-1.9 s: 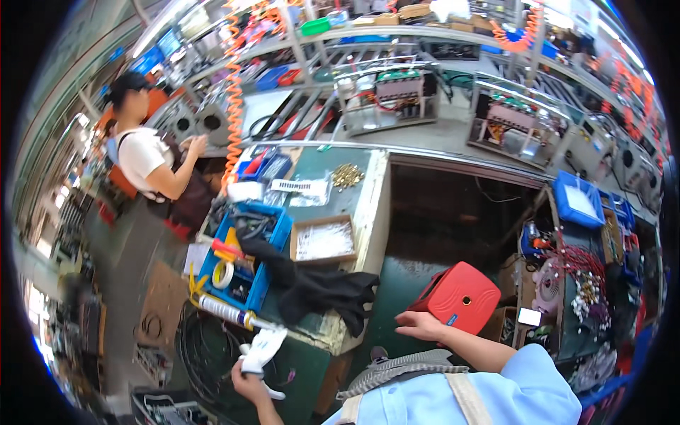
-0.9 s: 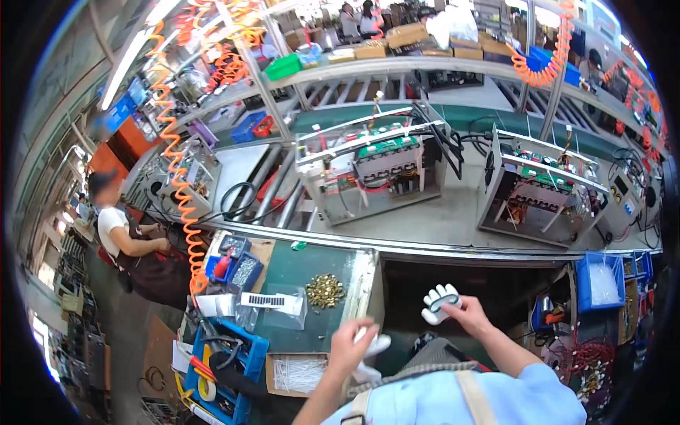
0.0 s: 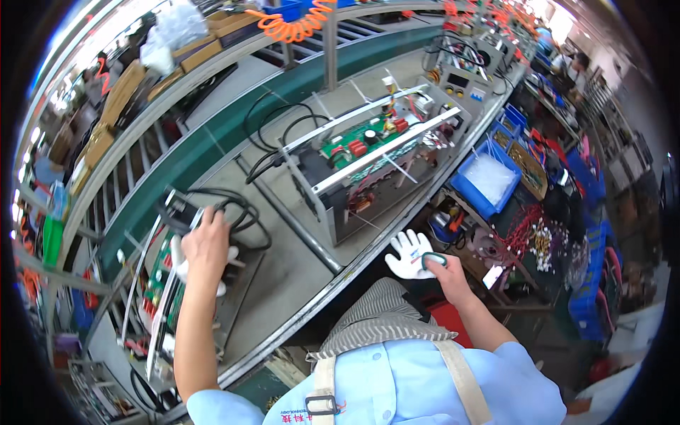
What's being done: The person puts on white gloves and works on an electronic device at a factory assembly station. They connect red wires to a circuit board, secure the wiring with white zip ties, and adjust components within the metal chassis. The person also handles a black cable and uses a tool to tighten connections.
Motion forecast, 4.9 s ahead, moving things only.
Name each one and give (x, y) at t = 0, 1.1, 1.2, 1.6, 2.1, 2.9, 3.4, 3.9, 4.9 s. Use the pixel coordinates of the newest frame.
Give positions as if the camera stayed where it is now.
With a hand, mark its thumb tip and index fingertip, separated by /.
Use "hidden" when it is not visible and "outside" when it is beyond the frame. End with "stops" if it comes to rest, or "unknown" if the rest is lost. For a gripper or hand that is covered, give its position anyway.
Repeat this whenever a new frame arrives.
open metal welder chassis: (181, 292) (147, 327) stops
open metal welder chassis: (377, 159) (358, 173) (348, 177) (301, 221) (265, 240) stops
left hand: (230, 226)/(224, 217) (290, 287)/(274, 289) (286, 289)/(270, 291) (324, 305)/(311, 303) (429, 187)/(425, 194) (427, 206)/(419, 212) (434, 215)/(432, 212) (447, 190)/(442, 192) (441, 181)/(436, 180)
right hand: (429, 264)/(421, 265) (445, 111)/(434, 110) (443, 114)/(430, 113) (421, 138)/(403, 136) (435, 189)/(424, 175) (428, 193)/(425, 187) (441, 166)/(418, 189) (447, 163)/(429, 157) (384, 153)/(364, 161)

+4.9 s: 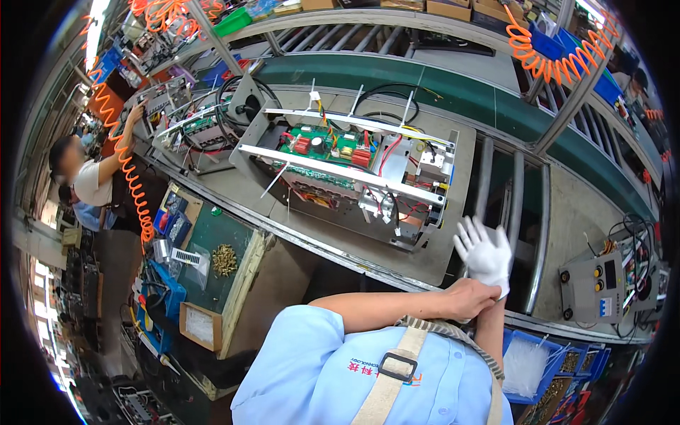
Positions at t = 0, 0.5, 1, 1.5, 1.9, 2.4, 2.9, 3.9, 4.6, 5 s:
open metal welder chassis: (210, 127) (210, 127) (210, 127) (210, 127) (210, 127) (210, 127) (211, 134) (234, 130) (203, 128) (210, 122)
black power cable: hidden hidden hidden hidden (155, 150) (155, 150) (168, 146) (142, 138) (147, 124) hidden
left hand: (492, 305)/(492, 299) (484, 288)/(489, 278) (511, 282)/(518, 275) (382, 248)/(382, 242) (201, 194)/(205, 187) (158, 144)/(160, 152) (174, 164)/(178, 168) (125, 117)/(132, 120) (189, 103)/(187, 97) (188, 130)/(197, 126)
right hand: (494, 226)/(475, 213) (536, 216)/(522, 189) (511, 203)/(501, 195) (551, 278)/(504, 163) (266, 200)/(259, 189) (226, 92)/(228, 86) (236, 96)/(239, 94) (257, 99)/(262, 96) (205, 96)/(206, 96) (194, 101)/(197, 103)

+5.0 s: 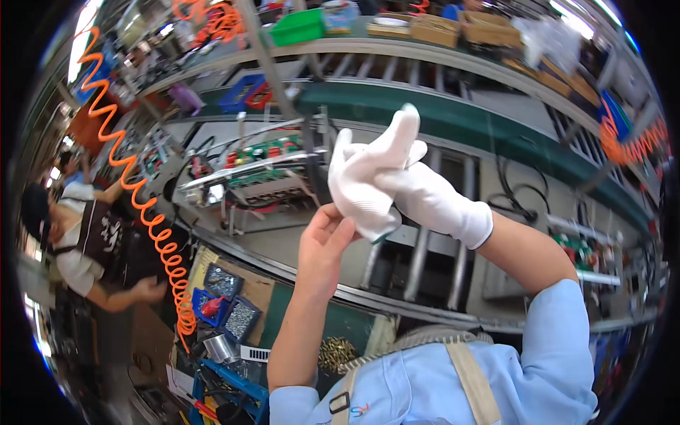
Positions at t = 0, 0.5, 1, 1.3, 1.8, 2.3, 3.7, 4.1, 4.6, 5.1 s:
open metal welder chassis: (558, 260) (558, 260) (558, 260) (558, 260) (558, 260) (558, 260) (536, 261) (555, 246) (596, 231) (596, 231)
left hand: (345, 220)/(344, 207) (546, 283)/(547, 265) (628, 320)/(638, 318) (633, 279)/(634, 275) (642, 246)/(642, 233) (648, 231)/(648, 222) (461, 289)/(447, 279) (456, 274)/(463, 269) (399, 218)/(397, 214) (486, 293)/(478, 296)
right hand: (380, 172)/(359, 168) (544, 305)/(554, 278) (626, 290)/(619, 288) (646, 271)/(640, 272) (643, 274)/(636, 281) (637, 280)/(630, 288) (592, 290)/(581, 284) (580, 276)/(573, 273) (562, 271)/(557, 266) (607, 310)/(611, 307)

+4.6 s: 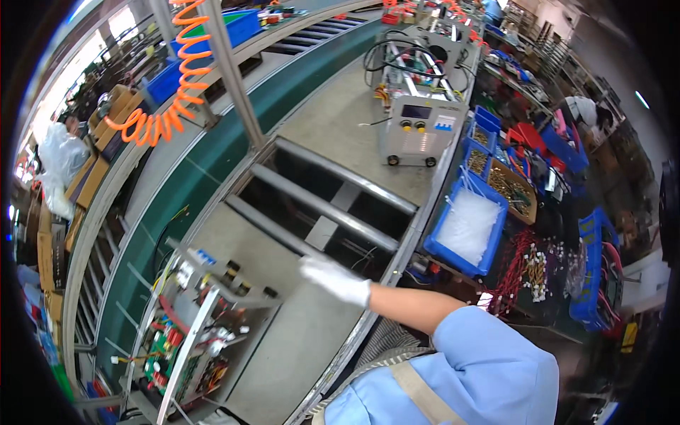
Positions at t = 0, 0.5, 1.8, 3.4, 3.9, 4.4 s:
open metal welder chassis: (420, 112) (409, 109) (309, 188) (271, 227) stops
black power cable: (404, 62) (404, 62) (404, 62) (365, 83) (443, 236) (535, 417)
left hand: (197, 419)/(198, 406) (286, 380)/(291, 377) (310, 295)/(268, 286) (328, 136)/(345, 112) (407, 224)/(434, 190) (561, 337)/(547, 347)
right hand: (310, 265)/(306, 260) (429, 152)/(429, 141) (387, 122)/(378, 114) unknown

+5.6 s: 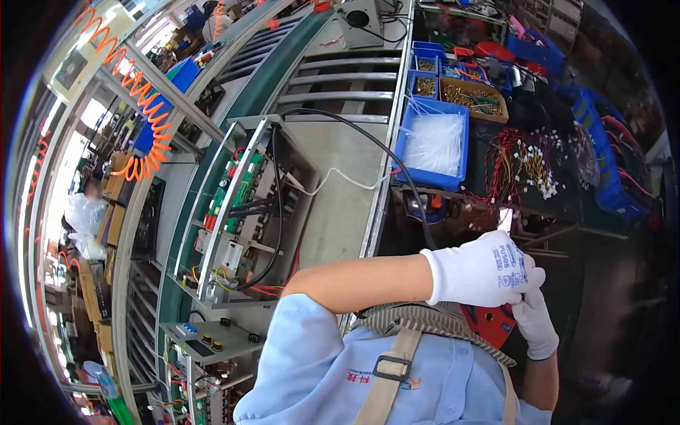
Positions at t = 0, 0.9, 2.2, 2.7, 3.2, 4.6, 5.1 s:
black power cable: (414, 202) (586, 273) (409, 146) (392, 120) (388, 129) (360, 90) (322, 95)
left hand: (513, 302)/(519, 280) (435, 217)/(449, 203) (333, 122)/(333, 120) (315, 87)/(312, 83) (289, 97)/(278, 101) (318, 70)/(324, 70) (185, 91)/(202, 110)
right hand: (518, 301)/(506, 279) (648, 283)/(651, 273) (490, 199)/(493, 204) (525, 234)/(531, 246) (516, 251)/(520, 256) (454, 263)/(459, 260) (457, 224)/(463, 230)

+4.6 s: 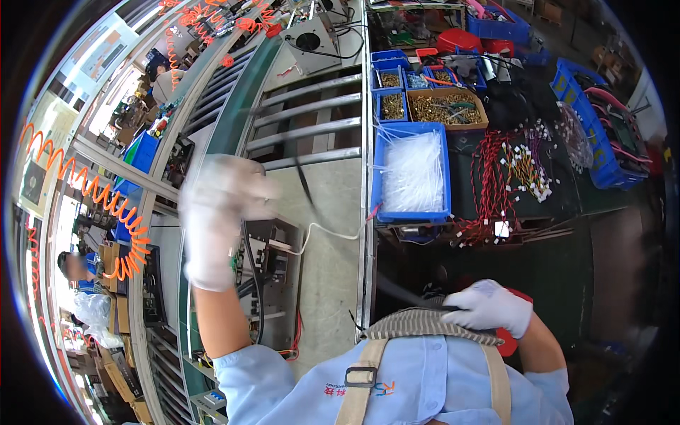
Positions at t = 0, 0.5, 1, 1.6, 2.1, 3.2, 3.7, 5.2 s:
black power cable: (303, 181) (261, 205) (352, 295) (340, 293) (341, 286) (269, 305) (289, 322) (337, 259)
left hand: (247, 178)/(255, 170) (126, 256)/(151, 258) (353, 315)/(335, 312) (337, 326)/(331, 321) (347, 318)/(342, 312) (312, 299)/(297, 300) (315, 303)/(304, 299) (351, 276)/(351, 286)
right hand: (447, 319)/(453, 312) (446, 272)/(453, 275) (338, 336)/(345, 317) (392, 179)/(390, 173) (400, 166)/(400, 163) (321, 264)/(298, 266) (303, 275)/(295, 280) (368, 281)/(344, 259)

